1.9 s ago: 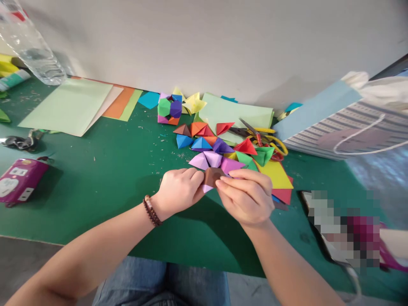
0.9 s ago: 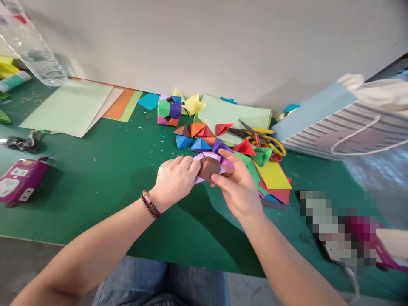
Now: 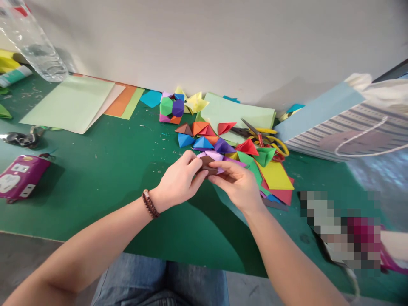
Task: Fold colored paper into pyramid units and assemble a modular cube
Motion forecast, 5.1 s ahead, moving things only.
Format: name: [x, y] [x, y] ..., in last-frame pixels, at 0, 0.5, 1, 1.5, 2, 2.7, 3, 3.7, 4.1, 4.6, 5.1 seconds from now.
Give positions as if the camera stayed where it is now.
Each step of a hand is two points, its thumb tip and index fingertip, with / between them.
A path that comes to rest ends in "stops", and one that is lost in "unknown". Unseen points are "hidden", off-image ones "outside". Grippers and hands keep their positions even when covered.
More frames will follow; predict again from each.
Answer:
brown and lilac folded paper unit: [209, 165] [208, 169] [197, 165] [159, 150] stops
blue paper pyramid unit: [203, 144] [203, 144] [203, 144] [203, 144] [203, 144] [203, 144] [204, 140] [215, 145] [222, 154] [220, 153] [218, 153]
left hand: [205, 171]/[199, 177] [202, 171]/[196, 180] [200, 173]/[194, 159] [161, 155]/[160, 142] [197, 167]/[202, 151] [203, 146]/[207, 140] [199, 146]/[206, 134] [217, 155]/[211, 141] [225, 164]/[219, 149] [226, 165]/[220, 154] [230, 169]/[221, 152]
right hand: [207, 177]/[208, 166] [206, 178]/[205, 168] [198, 176]/[199, 162] [222, 158]/[220, 151] [223, 159]/[223, 152] [232, 168]/[224, 154] [231, 164]/[231, 153] [224, 168]/[221, 153] [236, 153]/[228, 152] [226, 153]/[227, 147] [227, 152]/[223, 148]

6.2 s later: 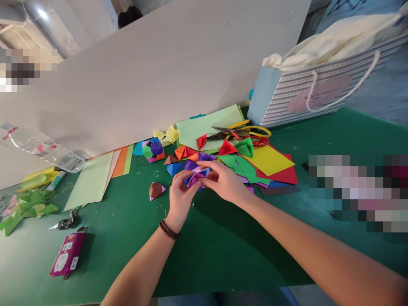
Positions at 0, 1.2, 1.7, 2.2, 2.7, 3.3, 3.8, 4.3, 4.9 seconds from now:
blue paper pyramid unit: [191, 179] [194, 186] [194, 186] [190, 177] [189, 180] [187, 183] [191, 183] [195, 184] [196, 190]
magenta paper pyramid unit: [197, 177] [196, 182] [196, 183] [198, 176] [201, 189] [197, 183] [198, 185] [202, 180] [203, 184]
left hand: [199, 181]/[194, 174] [196, 181]/[196, 180] [198, 184]/[197, 181] [194, 176]/[192, 172] [195, 176]/[198, 181] [193, 189]/[195, 175] [197, 188]/[198, 178] [197, 178]/[199, 178] [192, 174]/[200, 181]
right hand: [200, 178]/[195, 165] [198, 183]/[193, 176] [199, 183]/[193, 177] [202, 173]/[202, 168] [206, 180]/[195, 175] [199, 181]/[192, 175] [199, 179]/[194, 179] [204, 173]/[197, 171] [202, 177]/[196, 173]

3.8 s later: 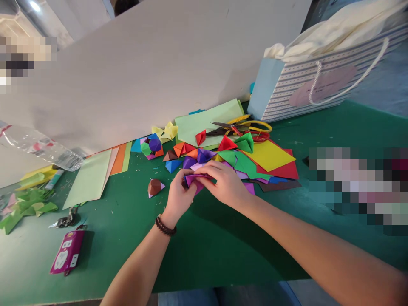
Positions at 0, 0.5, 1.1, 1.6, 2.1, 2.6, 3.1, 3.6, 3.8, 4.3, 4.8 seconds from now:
blue paper pyramid unit: [189, 180] [194, 181] [195, 187] [197, 175] [198, 180] [205, 186] [206, 192] [206, 192] [208, 192] [208, 194] [209, 200]
magenta paper pyramid unit: [197, 182] [200, 177] [201, 181] [201, 183] [201, 188] [202, 190] [202, 192] [202, 190] [202, 189] [202, 190] [206, 192]
left hand: [195, 184]/[196, 174] [195, 175]/[197, 175] [190, 170]/[199, 178] [196, 181]/[200, 173] [197, 185]/[195, 185] [200, 188]/[199, 188] [201, 191]/[199, 185] [199, 187]/[199, 186] [198, 183]/[200, 186] [198, 185]/[200, 187] [198, 187]/[203, 191]
right hand: [198, 175]/[193, 176] [203, 169]/[196, 167] [201, 173]/[194, 170] [198, 177]/[195, 170] [201, 181]/[199, 181] [203, 181]/[201, 182] [201, 182]/[200, 183] [201, 183]/[202, 182] [202, 183]/[202, 181] [202, 182]/[202, 186] [205, 187]/[206, 185]

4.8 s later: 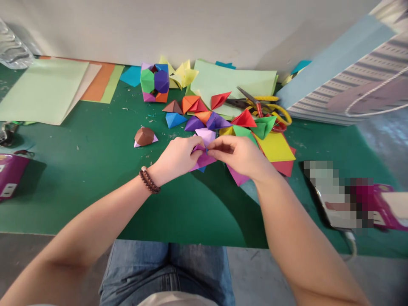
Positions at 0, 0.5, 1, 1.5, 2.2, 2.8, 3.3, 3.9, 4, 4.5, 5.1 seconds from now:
blue paper pyramid unit: [203, 167] [202, 168] [200, 168] [198, 173] [188, 159] [190, 147] [193, 129] [193, 129] [192, 130] [191, 131] [202, 155]
magenta paper pyramid unit: [203, 158] [201, 158] [200, 158] [197, 162] [195, 151] [197, 142] [196, 141] [195, 141] [194, 141] [193, 142] [199, 151]
left hand: [197, 150]/[201, 157] [196, 151]/[201, 157] [198, 153]/[193, 157] [197, 156]/[186, 157] [194, 151]/[196, 145] [194, 138]/[196, 134] [196, 136]/[198, 131] [195, 135]/[192, 136] [195, 135]/[193, 136] [194, 135]/[194, 136] [199, 144]/[196, 148]
right hand: [206, 153]/[205, 151] [211, 152]/[208, 153] [207, 152]/[207, 152] [203, 154]/[214, 163] [199, 148]/[203, 157] [205, 139]/[211, 152] [202, 140]/[204, 152] [200, 138]/[202, 156] [199, 139]/[201, 155] [197, 140]/[200, 157] [217, 125]/[204, 135]

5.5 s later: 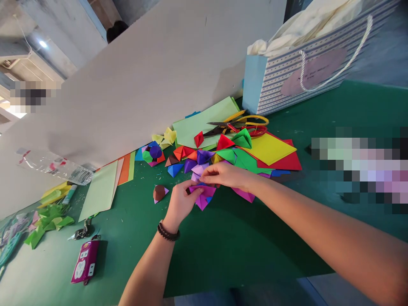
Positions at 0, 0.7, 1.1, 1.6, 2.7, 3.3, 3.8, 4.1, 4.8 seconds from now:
blue paper pyramid unit: [207, 197] [206, 196] [205, 195] [205, 196] [205, 196] [205, 192] [194, 196] [201, 192] [205, 192]
left hand: [203, 188]/[205, 189] [200, 185]/[201, 189] [197, 184]/[199, 188] [198, 185]/[202, 186] [197, 185]/[201, 189] [195, 182]/[199, 186] [196, 181]/[200, 184] [197, 179]/[199, 181] [197, 183]/[200, 182]

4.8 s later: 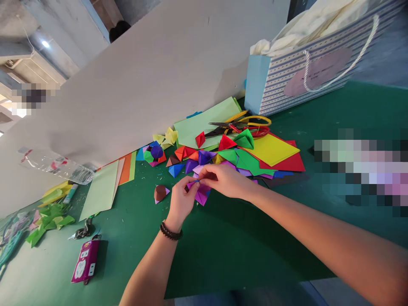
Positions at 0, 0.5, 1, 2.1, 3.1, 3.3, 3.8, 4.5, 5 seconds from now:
blue paper pyramid unit: [206, 193] [207, 194] [200, 197] [201, 200] [199, 201] [199, 201] [195, 197] [194, 194] [194, 191]
left hand: [198, 183]/[201, 183] [198, 184]/[202, 184] [196, 183]/[198, 187] [198, 187]/[199, 188] [199, 183]/[200, 186] [199, 183]/[201, 187] [202, 188]/[201, 193] [201, 188]/[202, 191] [200, 187]/[203, 188]
right hand: [200, 181]/[199, 181] [200, 180]/[199, 181] [202, 184]/[208, 189] [204, 189]/[208, 194] [203, 187]/[209, 195] [203, 187]/[209, 196] [202, 193]/[211, 201] stops

